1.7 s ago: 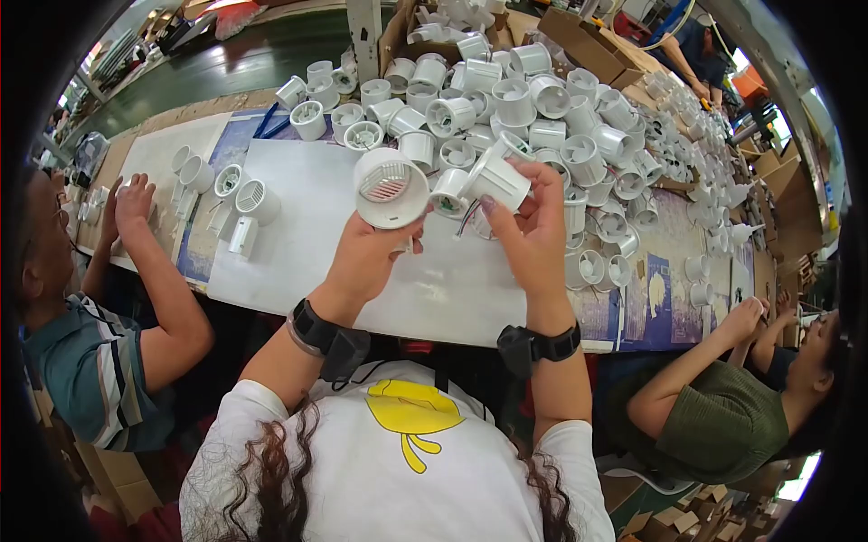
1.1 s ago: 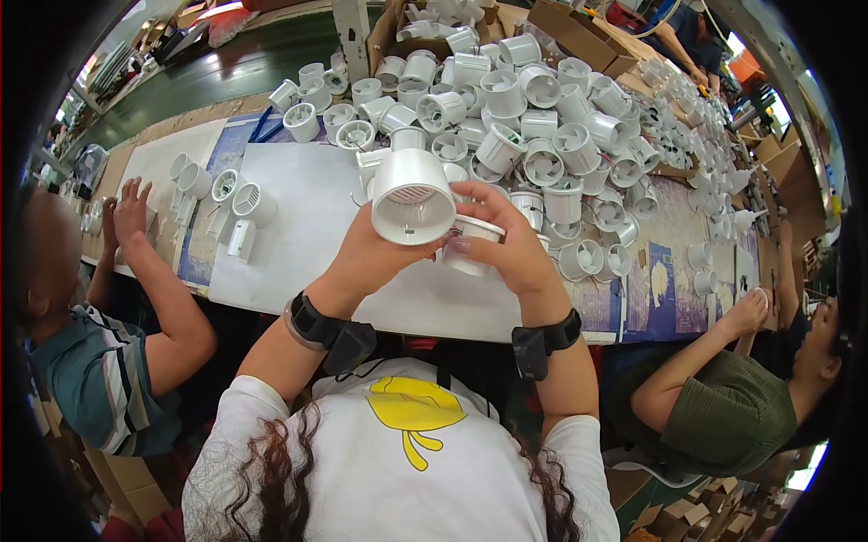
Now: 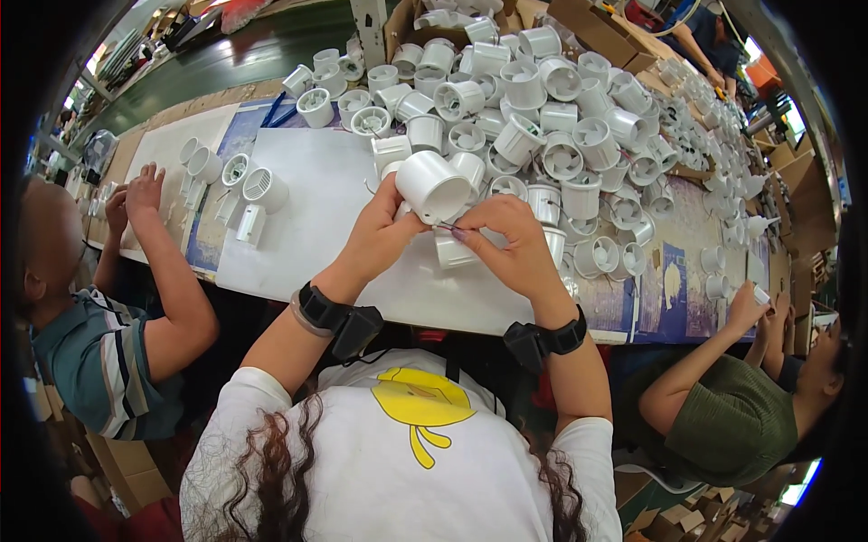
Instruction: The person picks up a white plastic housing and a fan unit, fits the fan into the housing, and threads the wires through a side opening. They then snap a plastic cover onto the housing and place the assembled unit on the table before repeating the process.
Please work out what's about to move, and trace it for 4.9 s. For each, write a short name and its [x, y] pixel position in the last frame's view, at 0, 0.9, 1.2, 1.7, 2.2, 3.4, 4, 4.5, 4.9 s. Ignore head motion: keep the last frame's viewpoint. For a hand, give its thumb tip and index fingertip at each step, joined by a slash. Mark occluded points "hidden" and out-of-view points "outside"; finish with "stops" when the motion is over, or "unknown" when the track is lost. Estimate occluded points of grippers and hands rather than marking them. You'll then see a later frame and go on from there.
white fan housing with handle: [431, 187] [438, 204] [438, 205] [440, 196] [443, 202] [435, 200] [437, 197] [433, 204] [433, 205]
white fan unit with wires: [458, 247] [453, 257] [449, 257] [448, 251] [454, 254] [445, 248] [444, 252] [440, 257] [440, 258]
left hand: [426, 214]/[426, 175] [425, 230]/[431, 194] [423, 229]/[428, 194] [425, 230]/[431, 194] [424, 232]/[431, 198] [418, 232]/[423, 197] [416, 225]/[425, 197] [412, 235]/[423, 200] [412, 236]/[421, 195]
right hand: [466, 238]/[463, 227] [448, 235]/[447, 226] [445, 234]/[442, 225] [452, 239]/[447, 230] [453, 245]/[451, 232] [454, 243]/[456, 230] [458, 242]/[454, 235] [447, 244]/[441, 232] [446, 250]/[438, 237]

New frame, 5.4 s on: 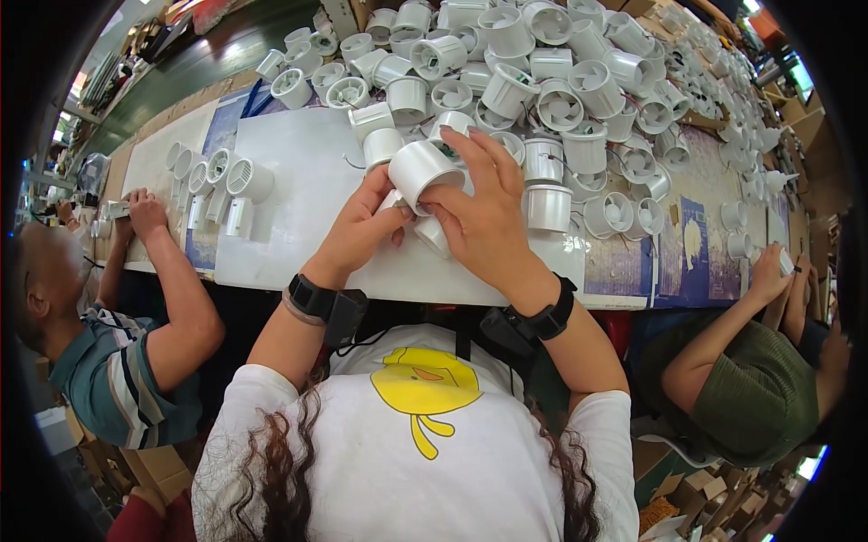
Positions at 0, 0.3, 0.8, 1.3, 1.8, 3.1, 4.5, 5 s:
white fan housing with handle: [423, 175] [423, 174] [426, 178] [423, 177] [436, 187] [423, 136] [498, 179] [521, 167]
white fan unit with wires: [434, 234] [436, 235] [442, 238] [441, 241] [452, 243] [479, 192] [509, 166] [533, 158]
left hand: [407, 210]/[412, 166] [403, 208]/[414, 169] [407, 206]/[422, 181] [409, 200]/[423, 183] [415, 210]/[433, 188] [414, 181]/[417, 138] [476, 204]/[469, 172] [488, 193]/[483, 179]
right hand: [438, 209]/[429, 200] [439, 206]/[432, 202] [442, 207]/[439, 203] [445, 213]/[432, 205] [447, 215]/[439, 208] [474, 219]/[480, 154] [520, 210]/[474, 138] [535, 203]/[506, 127]

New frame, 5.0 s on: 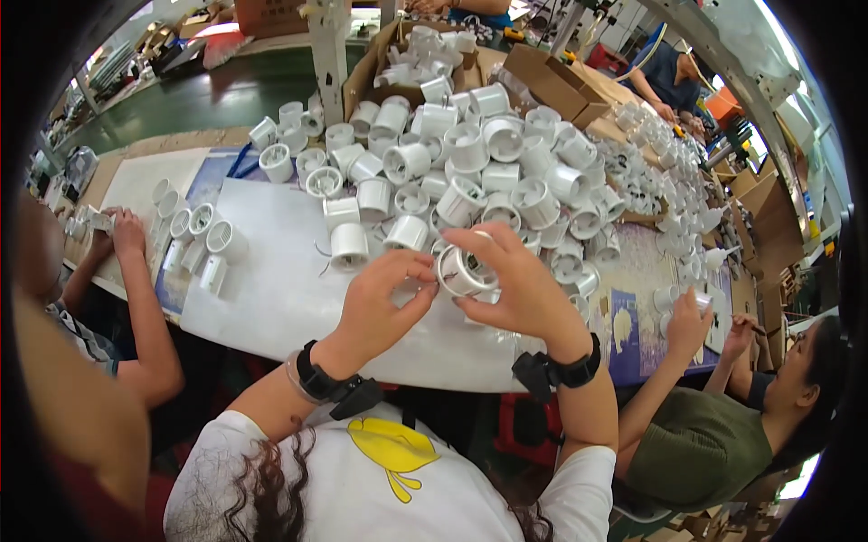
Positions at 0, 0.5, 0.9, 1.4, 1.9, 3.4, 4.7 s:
white fan housing with handle: [460, 270] [448, 237] [422, 262] [419, 283] [413, 271] [391, 276] [396, 302]
white fan unit with wires: [471, 263] [456, 226] [431, 250] [426, 270] [418, 260] [392, 254] hidden
left hand: [430, 289]/[428, 277] [412, 258]/[409, 249] [388, 283]/[376, 279] [390, 299]/[384, 286] [398, 297]/[392, 288] [386, 264]/[388, 229] [417, 335]/[396, 253]
right hand: [469, 300]/[450, 236] [459, 261]/[432, 196] [442, 281]/[415, 222] [440, 303]/[398, 241] [427, 272]/[398, 228] [433, 270]/[425, 264] [428, 289]/[425, 294]

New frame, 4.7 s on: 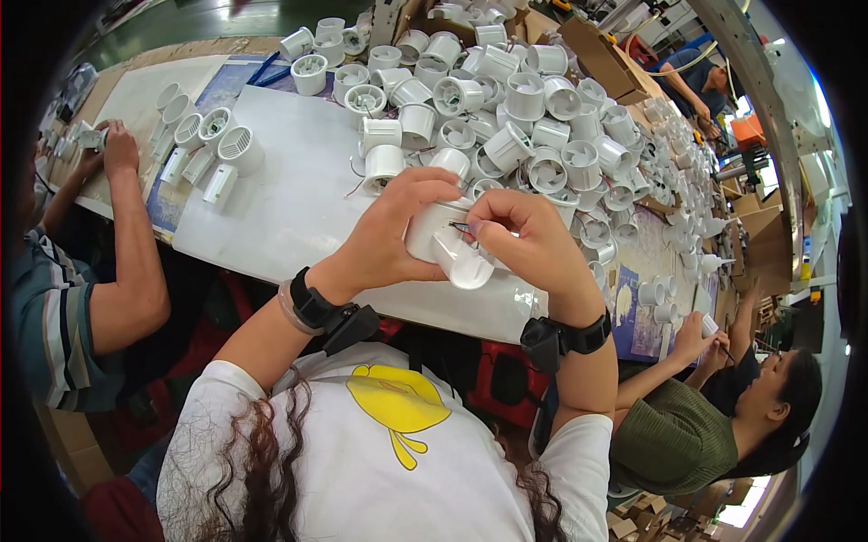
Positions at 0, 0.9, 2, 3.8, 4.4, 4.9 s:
left hand: [455, 275]/[454, 185] [437, 283]/[447, 222] [447, 267]/[448, 205] [462, 256]/[439, 167] [464, 258]/[459, 201] [463, 259]/[463, 212]
right hand: [480, 229]/[474, 234] [481, 239]/[476, 200] [461, 212]/[453, 210] [477, 212]/[461, 197] [470, 198]/[466, 193] [482, 215]/[485, 199]

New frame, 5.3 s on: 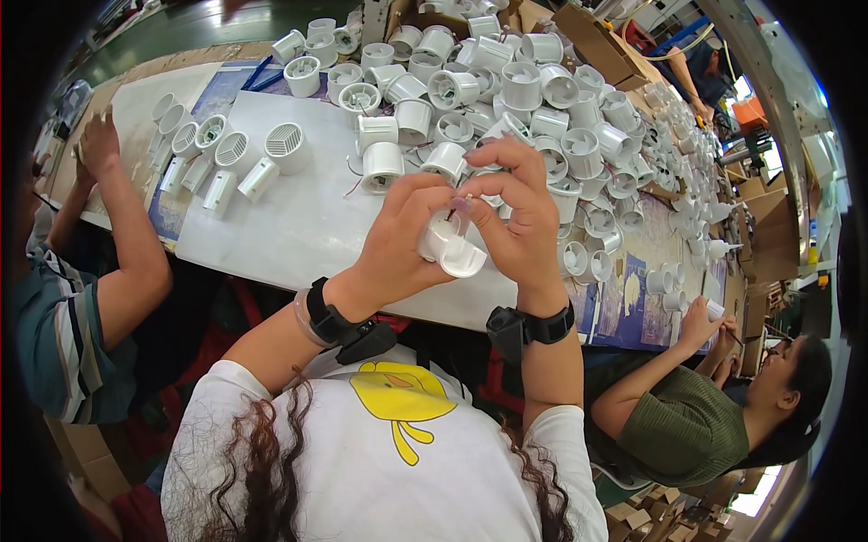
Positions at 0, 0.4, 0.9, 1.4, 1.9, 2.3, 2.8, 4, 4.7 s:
white fan housing with handle: [448, 240] [443, 238] [443, 222] [442, 199] [425, 199] [450, 196] [464, 227] [469, 216] [467, 202]
left hand: [462, 247]/[456, 195] [457, 253]/[446, 196] [473, 246]/[444, 186] [429, 190]/[430, 149] [412, 185]/[421, 149] [447, 218]/[438, 137] [432, 201]/[449, 176] [469, 237]/[458, 160] [457, 213]/[458, 169]
right hand: [466, 202]/[465, 192] [459, 208]/[458, 198] [472, 213]/[462, 187] [453, 210]/[460, 167] [442, 197]/[445, 162] [429, 251]/[458, 172] [440, 259]/[462, 183] [461, 221]/[479, 169] [478, 201]/[475, 175]

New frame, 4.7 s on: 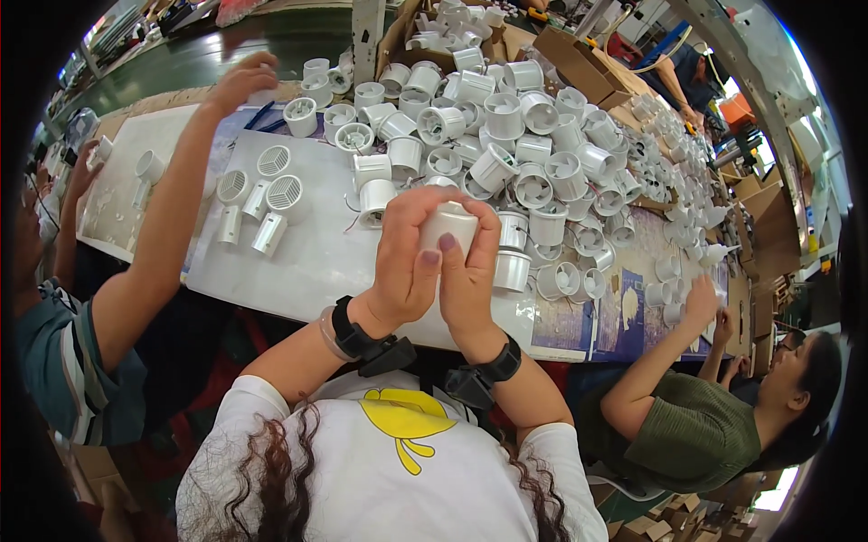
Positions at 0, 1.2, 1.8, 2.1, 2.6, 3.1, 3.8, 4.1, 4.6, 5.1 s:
white fan housing with handle: [448, 232] [495, 244] [229, 74] [227, 115] stops
white fan unit with wires: hidden [499, 235] [229, 66] [226, 106] stops
white fan housing with handle: [283, 198] [283, 198] [283, 198] [283, 198] [283, 198] [295, 228] [345, 224] [347, 227] [361, 235] [389, 233]
white fan unit with wires: [378, 201] [378, 201] [378, 201] [378, 201] [378, 201] [373, 201] [427, 272] [422, 285] hidden hidden
left hand: [443, 243]/[441, 202] [442, 309]/[459, 232] [231, 111]/[225, 93] [225, 135]/[224, 135] [299, 211]/[279, 168] [312, 258]/[292, 205] [323, 210]/[355, 211] [321, 217]/[351, 219] [339, 232]/[364, 222] [365, 233]/[388, 224]
right hand: [464, 229]/[460, 205] [502, 254]/[510, 212] [524, 219]/[509, 200] [507, 221]/[488, 217] [459, 225]/[449, 220] [390, 219]/[370, 190] [437, 262]/[412, 224] [425, 296]/[396, 270] [416, 287]/[403, 275] [414, 264]/[408, 256]

